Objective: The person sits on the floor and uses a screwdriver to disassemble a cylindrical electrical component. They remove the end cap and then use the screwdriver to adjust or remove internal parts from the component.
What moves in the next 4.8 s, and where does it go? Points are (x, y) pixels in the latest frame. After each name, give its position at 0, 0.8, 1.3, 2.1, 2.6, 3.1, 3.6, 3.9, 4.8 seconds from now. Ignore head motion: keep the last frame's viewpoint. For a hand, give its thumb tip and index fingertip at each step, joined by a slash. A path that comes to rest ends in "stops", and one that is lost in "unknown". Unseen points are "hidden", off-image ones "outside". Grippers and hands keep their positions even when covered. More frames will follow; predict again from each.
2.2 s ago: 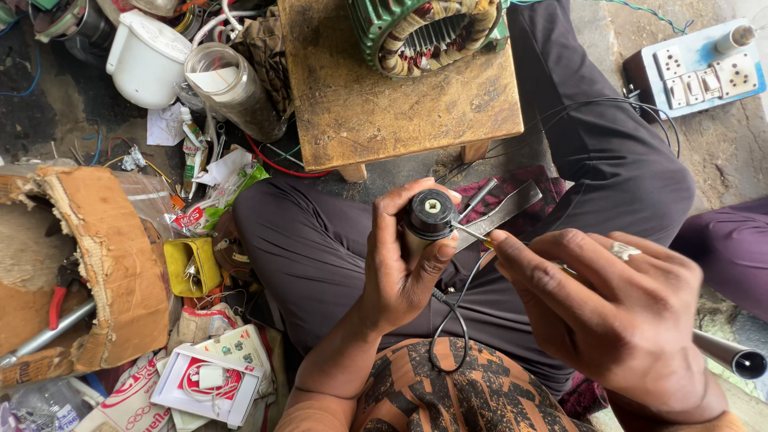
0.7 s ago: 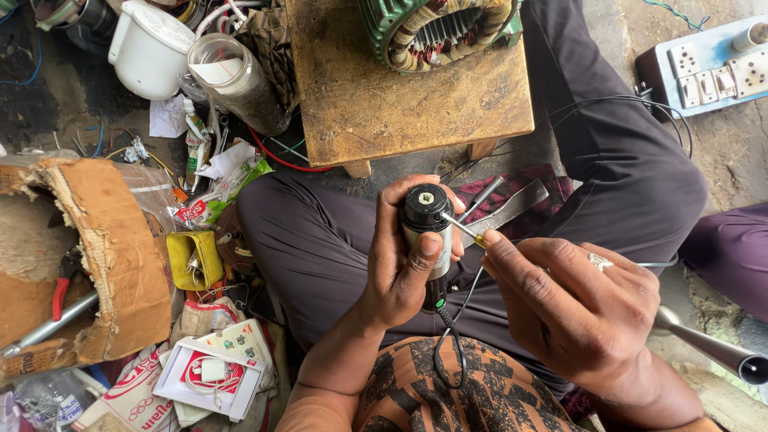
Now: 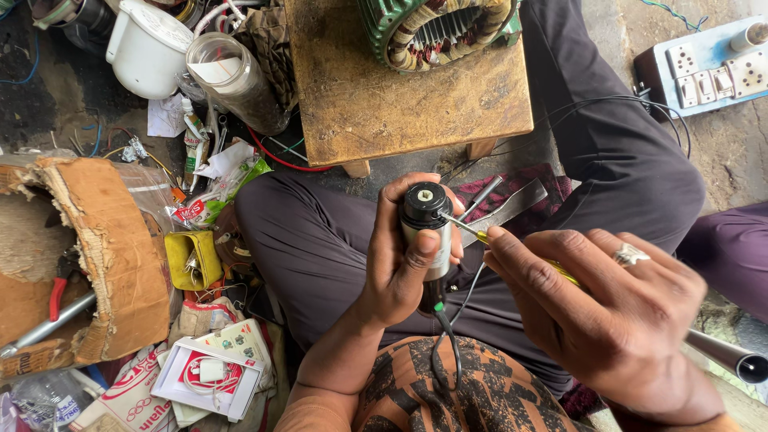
black and silver corded hand blender body: (432, 244) (420, 240) (421, 249) (419, 230) (417, 228) (407, 230) (415, 244) (409, 246) (413, 232)
yellow-handled screwdriver: (510, 250) (501, 251) (499, 251) (491, 250) (500, 253) (481, 254) (481, 257) (494, 257) (482, 291)
left hand: (429, 238)/(432, 183) (422, 244)/(424, 184) (416, 247)/(432, 191) (435, 242)/(424, 182) (435, 242)/(416, 187) (427, 239)/(410, 183) (416, 243)/(417, 185) (382, 225)/(404, 176) (375, 196)/(379, 143)
right hand: (502, 261)/(492, 229) (487, 272)/(469, 230) (482, 272)/(474, 233) (482, 258)/(485, 230) (486, 262)/(480, 230) (470, 262)/(475, 235) (470, 265)/(474, 238) (485, 260)/(494, 234) (465, 305)/(456, 267)

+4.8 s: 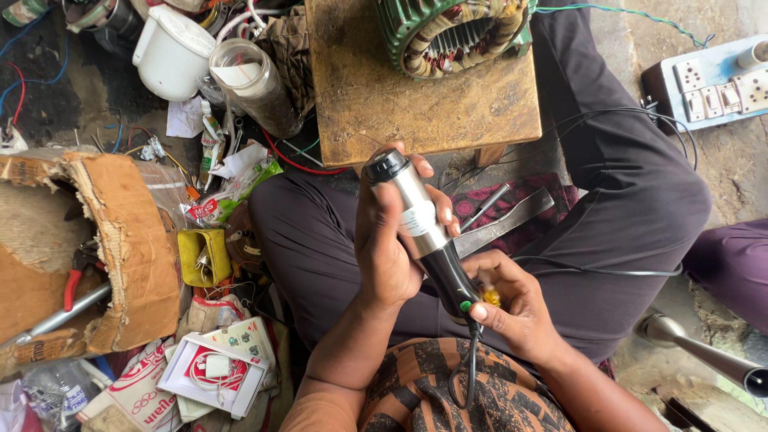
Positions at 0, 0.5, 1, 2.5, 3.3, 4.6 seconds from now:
black and silver corded hand blender body: (426, 234) (419, 226) (430, 227) (434, 221) (436, 246) (413, 236)
yellow-handled screwdriver: (490, 296) (501, 289) (496, 274) (529, 292) (534, 283) (502, 288)
left hand: (393, 196)/(399, 147) (414, 211)/(378, 144) (449, 232)/(403, 155) (403, 224)/(392, 148) (482, 235)/(457, 224) (452, 239)/(446, 226)
right hand: (473, 309)/(465, 272) (492, 301)/(465, 257) (483, 298)/(460, 263) (489, 286)/(501, 251) (522, 280)/(540, 268) (529, 331)/(484, 276)

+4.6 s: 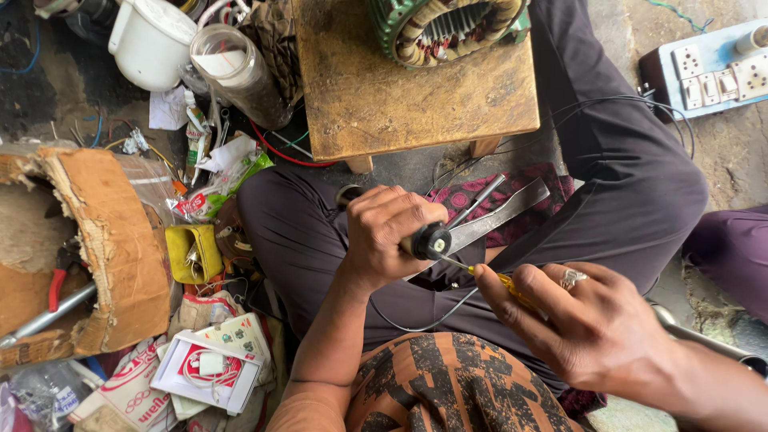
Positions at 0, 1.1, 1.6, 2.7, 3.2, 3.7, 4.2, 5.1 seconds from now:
yellow-handled screwdriver: (498, 281) (496, 275) (495, 265) (490, 288) (482, 279) (494, 274) (494, 278) (494, 265)
left hand: (446, 231)/(440, 218) (458, 241)/(441, 218) (454, 235)/(437, 213) (466, 254)/(447, 230) (453, 238)/(439, 226) (447, 231)/(442, 219) (450, 232)/(442, 221) (450, 223)/(438, 210)
right hand: (526, 323)/(480, 269) (514, 281)/(493, 257) (511, 281)/(489, 252) (503, 313)/(482, 275) (494, 301)/(468, 263) (502, 287)/(490, 259) (506, 297)/(487, 263) (501, 278)/(488, 253)

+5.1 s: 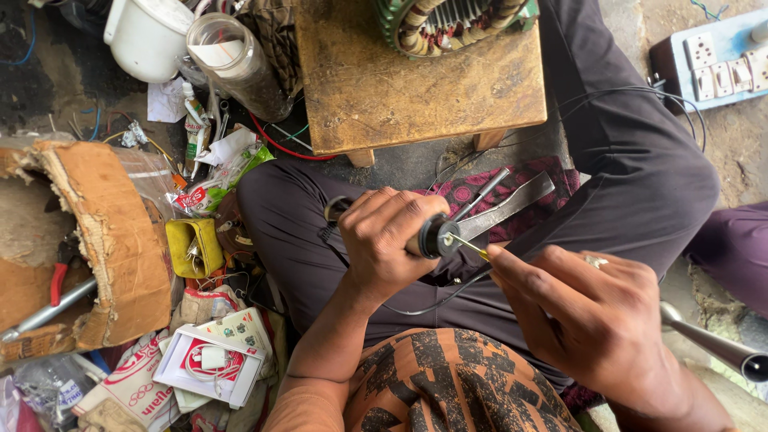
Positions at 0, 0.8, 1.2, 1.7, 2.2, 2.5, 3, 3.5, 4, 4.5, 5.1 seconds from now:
black and silver corded hand blender body: (406, 228) (401, 235) (400, 235) (397, 232) (408, 242) (409, 242) (407, 240) (424, 256) (435, 267) (442, 270) (437, 260)
yellow-handled screwdriver: (498, 262) (512, 301) (505, 292) (513, 297) (517, 306) (524, 304) (522, 293) (501, 289) (511, 259) (502, 244) (500, 266)
left hand: (452, 218)/(440, 204) (460, 248)/(451, 235) (462, 249)/(450, 232) (459, 256)/(454, 235) (467, 262)/(460, 250) (458, 262)/(458, 249) (450, 257)/(459, 254) (463, 286)/(467, 280) (456, 301)/(471, 278) (457, 303)/(474, 281) (452, 290)/(470, 268)
right hand: (504, 275)/(491, 249) (519, 317)/(502, 283) (521, 310)/(496, 277) (530, 317)/(502, 281) (534, 331)/(505, 293) (548, 359)/(505, 292) (542, 325)/(494, 288) (528, 303)/(491, 289) (512, 281)/(485, 274) (502, 271)/(480, 272) (526, 283)/(496, 267)

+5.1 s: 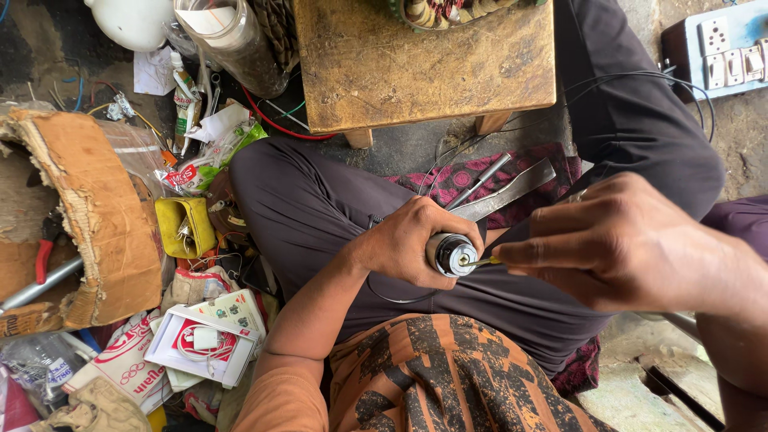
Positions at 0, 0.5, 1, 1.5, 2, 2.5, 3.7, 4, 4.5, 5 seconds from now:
black and silver corded hand blender body: (439, 248) (440, 273) (437, 275) (445, 264) (448, 272) (447, 271) (446, 260) (447, 281) stops
yellow-handled screwdriver: (506, 258) (504, 277) (500, 279) (518, 249) (519, 245) (519, 241) (506, 274) (524, 258) (519, 249) (510, 243)
left hand: (453, 280)/(473, 258) (447, 306)/(471, 286) (441, 312)/(466, 291) (457, 323)/(476, 271) (471, 313)/(471, 284) (471, 309)/(473, 285) (474, 290)/(477, 266) (473, 314)/(477, 293) (475, 322)/(482, 298) (471, 316)/(479, 297)
right hand: (533, 276)/(503, 258) (515, 290)/(490, 279) (511, 293)/(487, 281) (519, 265)/(498, 258) (513, 269)/(494, 265) (513, 270)/(496, 267) (533, 292)/(519, 276) (520, 281)/(506, 272) (515, 273)/(512, 266) (508, 265)/(505, 259)

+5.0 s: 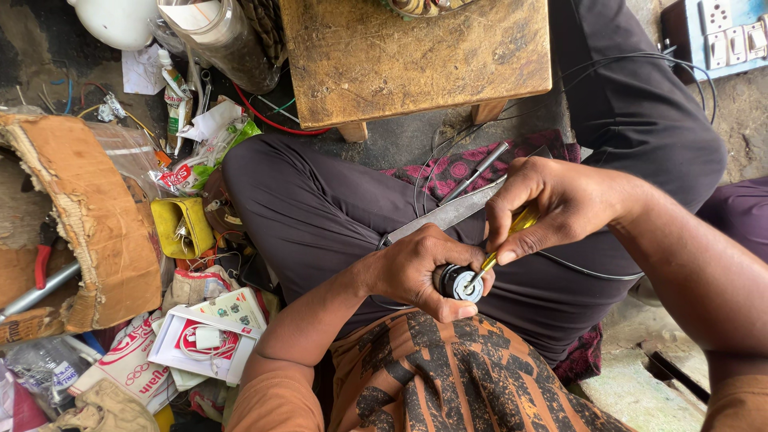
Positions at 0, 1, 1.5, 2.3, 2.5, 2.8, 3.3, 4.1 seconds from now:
black and silver corded hand blender body: (446, 276) (442, 265) (412, 235) (418, 249) (418, 252) (415, 244) (431, 269) (429, 265)
yellow-handled screwdriver: (506, 240) (523, 226) (546, 279) (521, 275) (518, 275) (514, 293) stops
left hand: (469, 315)/(478, 294) (475, 304)/(481, 273) (483, 279)/(467, 248) (486, 302)/(474, 264) (483, 303)/(471, 264) (481, 293)/(469, 253) (486, 332)/(479, 288) (487, 316)/(479, 282)
right hand: (505, 262)/(503, 256) (527, 255)/(517, 247) (554, 305)/(523, 271) (535, 318)/(521, 290) (539, 322)/(509, 289) (538, 336)/(503, 291) (525, 301)/(510, 288) (530, 311)/(510, 295)

